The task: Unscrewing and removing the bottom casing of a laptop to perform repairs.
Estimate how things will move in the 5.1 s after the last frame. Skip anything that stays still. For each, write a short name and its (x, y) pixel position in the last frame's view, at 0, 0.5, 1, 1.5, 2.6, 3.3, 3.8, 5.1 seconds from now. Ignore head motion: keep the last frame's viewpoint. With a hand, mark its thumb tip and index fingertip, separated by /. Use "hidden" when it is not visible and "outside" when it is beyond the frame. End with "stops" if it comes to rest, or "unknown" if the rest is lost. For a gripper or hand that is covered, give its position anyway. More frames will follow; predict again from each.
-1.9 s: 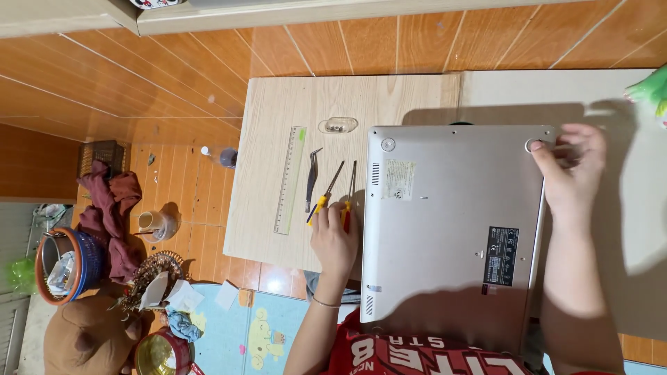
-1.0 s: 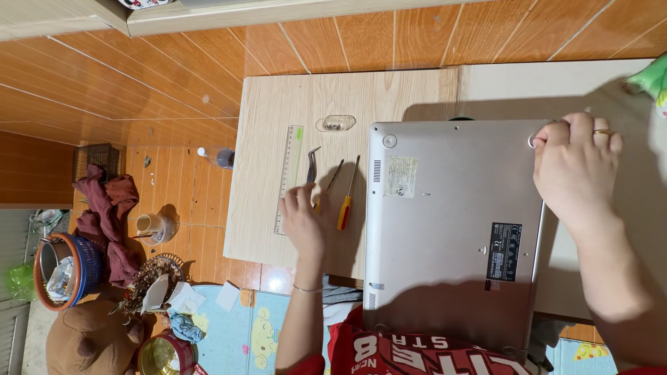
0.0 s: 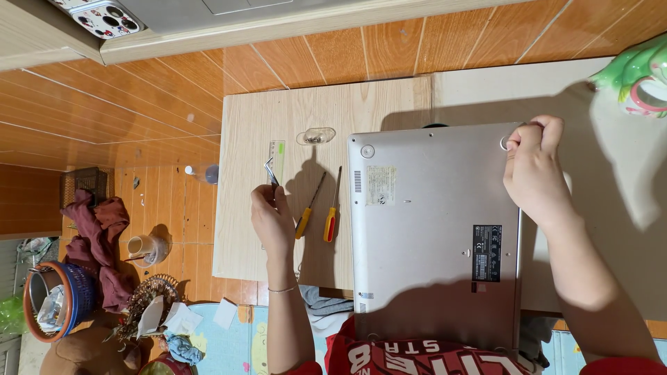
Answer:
curved metal tweezers: (274, 181) (361, 163) (492, 135) (517, 136) (513, 138) (502, 146) (499, 146) (290, 188)
left hand: (279, 188)/(273, 190) (374, 215)/(386, 168) (503, 147)/(496, 138) (520, 149)/(525, 123) (507, 149)/(517, 129) (499, 153)/(504, 144) (496, 151)/(507, 139) (317, 209)/(305, 195)
right hand: (515, 150)/(517, 139) (531, 135)/(536, 136) (528, 141)/(516, 126) (528, 141)/(518, 126) (528, 141)/(522, 128) (523, 138)/(524, 128) (512, 140)/(518, 130) (511, 138)/(509, 127)

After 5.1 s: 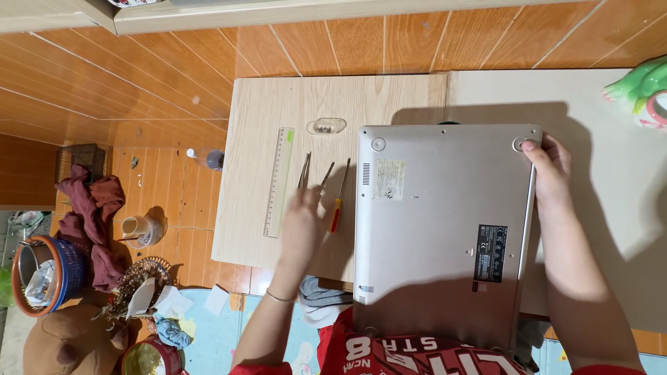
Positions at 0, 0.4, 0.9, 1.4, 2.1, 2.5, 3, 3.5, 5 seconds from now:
silver laptop: (443, 231) (440, 239) (433, 239) (433, 241) (440, 240) (439, 238) (438, 239) (436, 239) (450, 236)
red and yellow screwdriver: (339, 200) (333, 168) (496, 141) hidden hidden hidden hidden hidden (341, 200)
left hand: (329, 200)/(317, 186) (319, 173)/(318, 163) (477, 150)/(489, 139) (498, 150)/(504, 142) (552, 177)/(540, 166) (559, 162)/(575, 132) (549, 160)/(549, 152) (530, 144)/(523, 149) (324, 203)/(316, 198)
right hand: (530, 145)/(528, 134) (526, 150)/(520, 143) (527, 153)/(509, 149) (522, 155)/(509, 148) (548, 143)/(538, 139) (545, 130)/(536, 133) (532, 133)/(531, 121) (534, 149)/(517, 145) (528, 150)/(540, 149)

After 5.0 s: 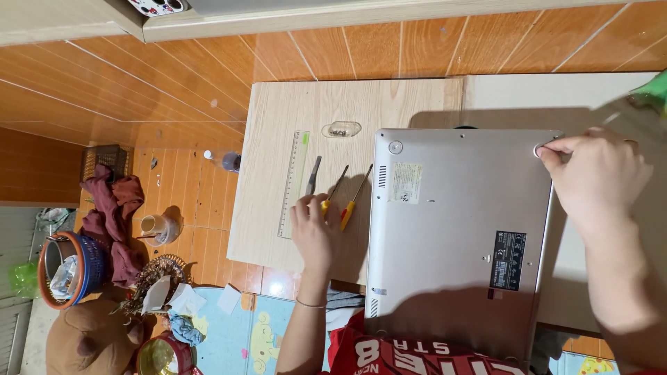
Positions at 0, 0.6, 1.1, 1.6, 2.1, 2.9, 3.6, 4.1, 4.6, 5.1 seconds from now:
silver laptop: (461, 240) (458, 238) (455, 238) (453, 243) (448, 244) (450, 237) (448, 235) (458, 235) (448, 238) (445, 240)
red and yellow screwdriver: (352, 202) (352, 202) (352, 202) (405, 183) hidden hidden hidden hidden hidden hidden
left hand: (334, 204)/(326, 198) (307, 194)/(300, 189) (334, 205)/(327, 196) (407, 190)/(404, 172) (534, 155)/(537, 148) (600, 244)/(598, 192) (602, 249)/(631, 150) (588, 270)/(560, 171) (588, 275)/(558, 175) (569, 169)/(568, 152)
right hand: (543, 153)/(556, 153) (534, 159)/(549, 155) (547, 151)/(557, 153) (528, 167)/(537, 132) (525, 169)/(530, 139) (502, 138)/(513, 139) (481, 116)/(522, 135) (465, 117)/(540, 155) (502, 145)/(538, 161) (551, 145)/(541, 143)

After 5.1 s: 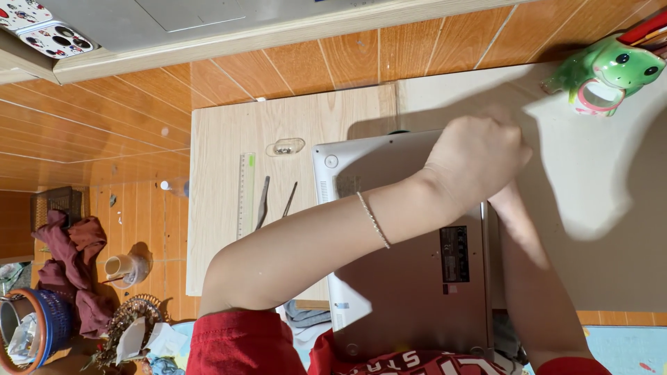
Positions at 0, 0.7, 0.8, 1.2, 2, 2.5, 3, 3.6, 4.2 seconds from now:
curved metal tweezers: (263, 203) (263, 203) (263, 203) (264, 201) (265, 198) (406, 176) (457, 151) (460, 134) (441, 140)
red and yellow screwdriver: hidden hidden hidden (305, 165) (302, 209) stops
left hand: (492, 157)/(489, 142) (462, 140)/(458, 142) (456, 130)/(451, 133) (308, 173)/(300, 162) (264, 212)/(255, 203) (405, 182)/(399, 171) (458, 155)/(457, 142) (467, 146)/(464, 131) (452, 150)/(443, 140)
right hand: (483, 135)/(474, 134) (462, 156)/(464, 131) (459, 154)/(462, 127) (468, 144)/(471, 127) (482, 135)/(476, 128) (484, 143)/(471, 138) (483, 145)/(467, 137) (477, 147)/(466, 136) (472, 149)/(466, 136)

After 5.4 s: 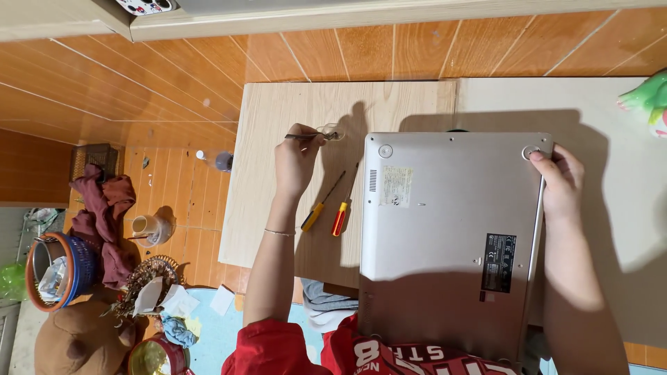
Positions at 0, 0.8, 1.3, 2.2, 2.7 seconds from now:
silver laptop: (451, 242) (451, 236) (450, 234) (458, 206) (440, 235)
curved metal tweezers: (308, 135) (302, 178) (311, 180) (311, 180) hidden
left hand: (320, 136)/(317, 136) (296, 188)/(303, 180) (336, 205)/(336, 197) (364, 202)/(377, 195) (361, 267)/(367, 252)
right hand: (537, 156)/(535, 145) (549, 150)/(542, 140) (540, 186)/(536, 194) (559, 252)/(560, 243) (497, 191)/(489, 177)

